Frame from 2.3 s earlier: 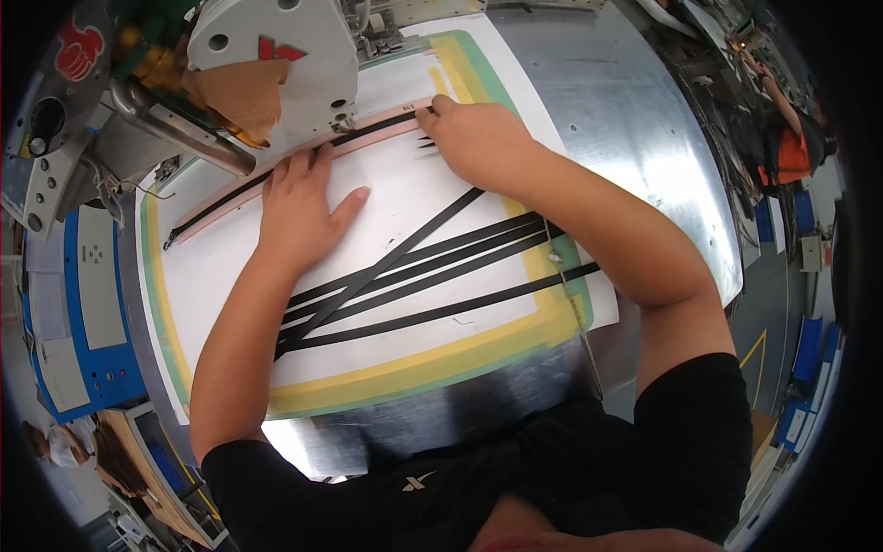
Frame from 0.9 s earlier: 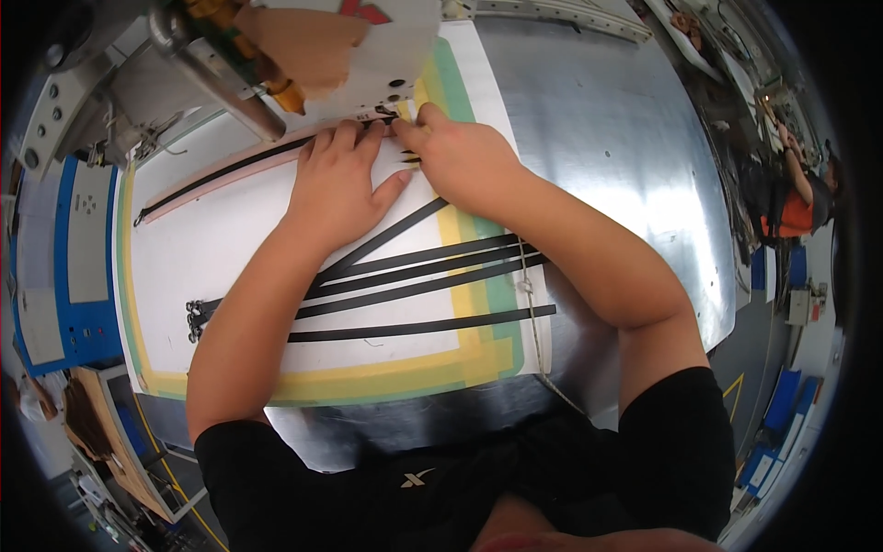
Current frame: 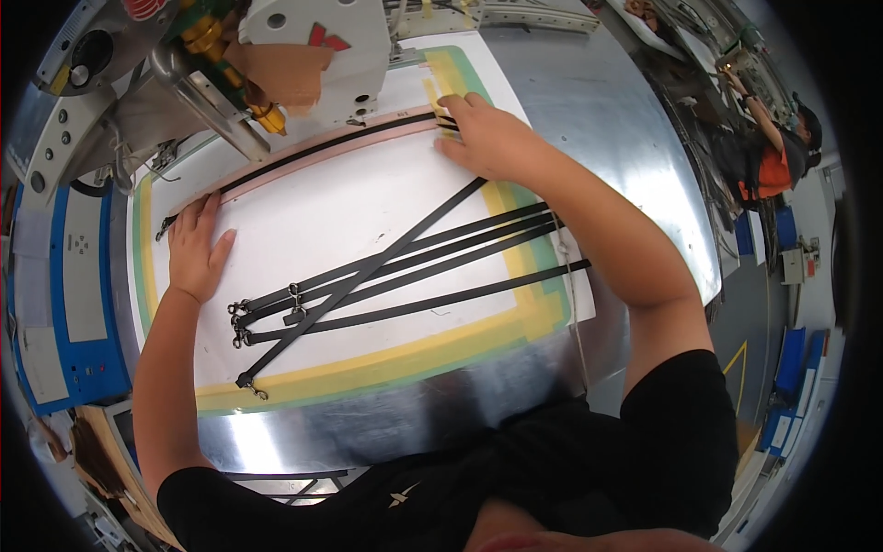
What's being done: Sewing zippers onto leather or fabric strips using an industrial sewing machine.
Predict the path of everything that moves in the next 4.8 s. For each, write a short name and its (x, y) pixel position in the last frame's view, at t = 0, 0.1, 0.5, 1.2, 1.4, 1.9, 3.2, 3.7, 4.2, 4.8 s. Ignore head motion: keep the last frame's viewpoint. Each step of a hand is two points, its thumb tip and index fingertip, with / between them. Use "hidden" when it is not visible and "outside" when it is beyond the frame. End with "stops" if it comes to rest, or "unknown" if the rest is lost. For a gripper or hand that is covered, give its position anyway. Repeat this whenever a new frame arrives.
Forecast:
black strap with metal clasp: (304, 153) (301, 153) (283, 161) (287, 156) (281, 161) (282, 161) (413, 111) (407, 113) stops
black thread snips on a cord: (450, 124) (436, 122) (421, 118) (463, 107) (432, 134) (455, 126) (341, 165) (325, 173) stops
right hand: (457, 132)/(448, 115) (444, 131)/(439, 114) (440, 133)/(432, 119) (462, 111)/(452, 96) (450, 133)/(428, 120) (466, 125)/(446, 114) (358, 158)/(353, 151) (338, 171)/(328, 155) stops

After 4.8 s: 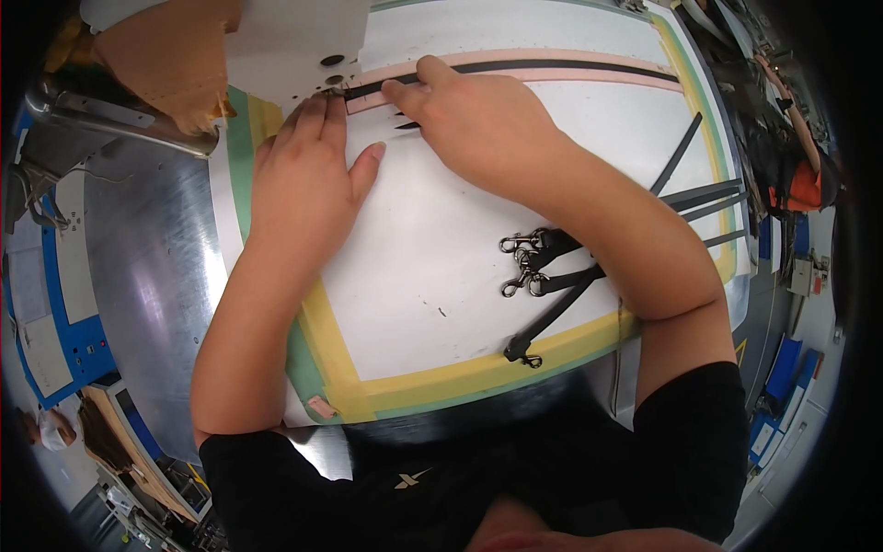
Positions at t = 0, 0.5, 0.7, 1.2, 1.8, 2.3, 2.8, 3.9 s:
black strap with metal clasp: (524, 65) (518, 67) (512, 66) (507, 66) (433, 72) (476, 62) (464, 61) (491, 55)
black thread snips on a cord: (411, 121) (406, 124) (398, 125) (389, 123) (460, 99) (427, 105) (559, 83) (586, 83)
left hand: (367, 147)/(332, 96) (363, 150)/(327, 98) (359, 151)/(321, 99) (353, 153)/(318, 101) (340, 152)/(315, 100) (362, 141)/(335, 94) (376, 135)/(339, 87) (476, 115)/(448, 58)
right hand: (435, 117)/(413, 91) (427, 119)/(405, 92) (422, 119)/(400, 93) (413, 117)/(387, 93) (482, 100)/(451, 72) (458, 101)/(427, 75) (576, 91)/(545, 61) (608, 90)/(574, 64)

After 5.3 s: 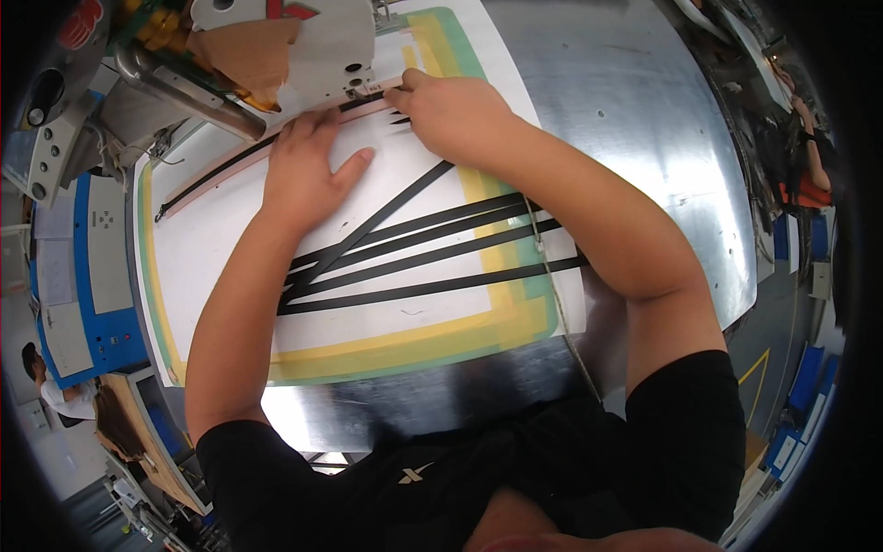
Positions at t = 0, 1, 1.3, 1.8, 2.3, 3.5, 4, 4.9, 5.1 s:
black strap with metal clasp: (265, 144) (246, 152) (246, 155) (246, 158) (253, 236) (235, 290) (147, 455) (288, 432) hidden
black thread snips on a cord: (404, 119) (393, 126) (390, 126) (384, 126) (386, 116) (428, 288) (435, 284) (436, 279) (443, 290)
left hand: (362, 155)/(338, 113) (249, 188)/(230, 164) (172, 213)/(162, 207) (153, 203)/(148, 225) (168, 362)/(179, 373) (228, 314)/(216, 293) (106, 462)/(108, 451) (294, 435)/(271, 424) (265, 429)/(254, 425)
right hand: (428, 113)/(399, 95) (405, 129)/(383, 109) (403, 131)/(384, 109) (396, 134)/(385, 114) (375, 131)/(386, 110) (446, 294)/(417, 276) (452, 286)/(420, 273) (452, 285)/(422, 268) (441, 301)/(426, 280)

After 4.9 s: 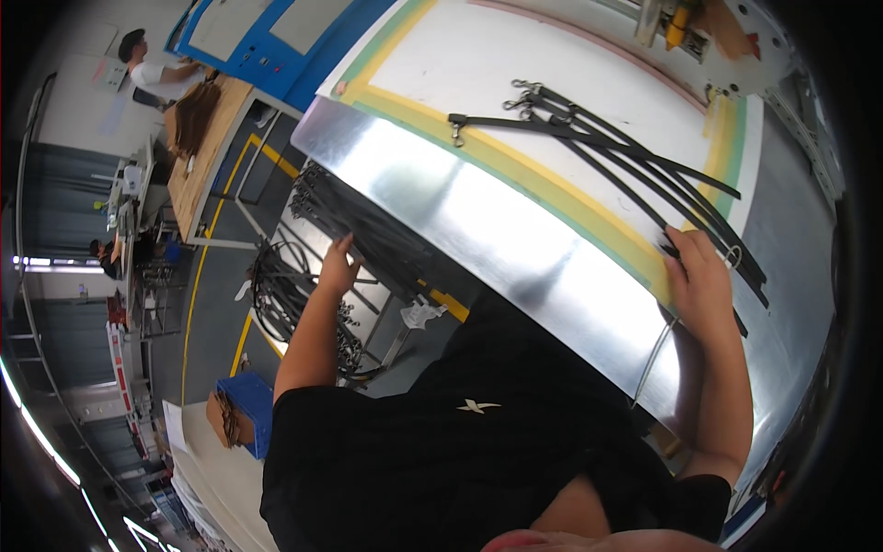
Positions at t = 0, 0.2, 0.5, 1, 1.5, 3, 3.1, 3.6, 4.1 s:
black strap with metal clasp: (600, 141) (600, 141) (600, 141) (622, 146) (677, 245) (723, 280) (723, 280) (708, 273) (707, 264)
black thread snips on a cord: (672, 248) (666, 260) (656, 251) (703, 296) (714, 275) (677, 306) (677, 307) (670, 313) (687, 296)
left hand: (359, 258)/(351, 232) (349, 228)/(342, 217) (398, 141)/(393, 127) (493, 142)/(487, 130) (665, 255)/(678, 228) (667, 262)/(659, 261) (667, 264)/(659, 264) (666, 279)/(665, 265) (662, 270)/(660, 269)
right hand: (675, 263)/(672, 234) (658, 265)/(663, 243) (649, 260)/(658, 248) (684, 291)/(701, 287) (710, 276)/(711, 252) (687, 295)/(698, 267) (687, 296)/(697, 266) (679, 313)/(687, 288) (675, 293)/(685, 286)

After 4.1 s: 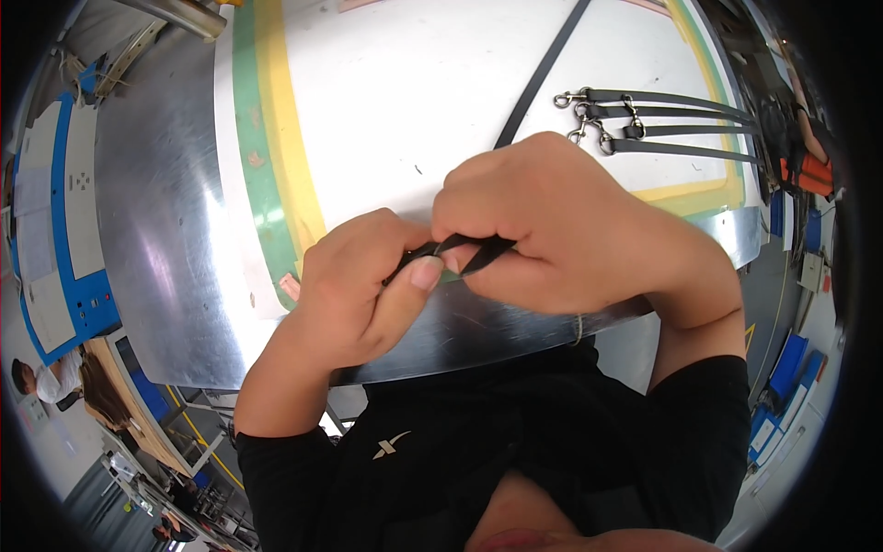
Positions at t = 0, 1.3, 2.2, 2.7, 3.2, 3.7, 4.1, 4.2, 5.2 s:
black strap with metal clasp: (508, 135) (421, 226) (424, 59) outside outside outside outside outside outside
black thread snips on a cord: (486, 251) (468, 252) (459, 45) (374, 17) (372, 27) (373, 25) (376, 23) (376, 25) (365, 32)
left hand: (428, 252)/(427, 249) (397, 240)/(384, 214) (326, 92)/(331, 109) (326, 25)/(327, 38) (320, 19)/(320, 40) (315, 43)/(317, 18) (303, 52)/(322, 18) (302, 54)/(323, 17) (295, 56)/(317, 17)
right hand: (464, 265)/(471, 242) (465, 221)/(422, 202) (450, 44)/(445, 27) (385, 13)/(349, 12) (373, 13)/(351, 15) (377, 8)/(356, 14) (381, 7)/(359, 16) (381, 9)/(359, 17) (383, 20)/(359, 22)

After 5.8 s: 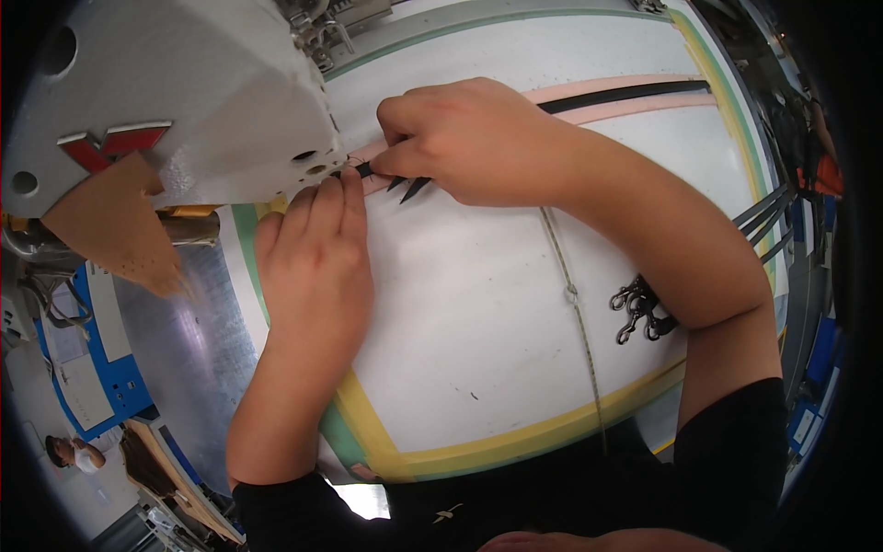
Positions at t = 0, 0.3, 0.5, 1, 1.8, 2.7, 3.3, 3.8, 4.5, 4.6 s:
black strap with metal clasp: (557, 106) (558, 103) (587, 97) (582, 102) (537, 105) (545, 99) (545, 98) (533, 95) (530, 102) (524, 104)
bunch of black straps with clasps: (648, 304) (648, 304) (648, 304) (648, 304) (648, 304) (648, 304) (648, 304) (720, 295) (654, 361) (644, 370)
black thread snips on a cord: (411, 186) (415, 181) (406, 96) (415, 140) (427, 204) hidden hidden hidden hidden hidden
left hand: (343, 233)/(349, 172) (334, 227)/(350, 169) (339, 228)/(352, 166) (351, 223)/(361, 181) (328, 230)/(337, 169) (312, 230)/(321, 167) (313, 229)/(327, 166) (314, 223)/(323, 162) (322, 220)/(334, 162) (325, 219)/(337, 159)
right hand: (428, 169)/(392, 171) (426, 168)/(404, 168) (393, 114)/(383, 123) (360, 154)/(371, 150) (461, 195)/(422, 160) (695, 122)/(668, 84) (714, 110)/(697, 83) (699, 302)/(700, 233) (645, 330)/(638, 312) (643, 336)/(635, 321)

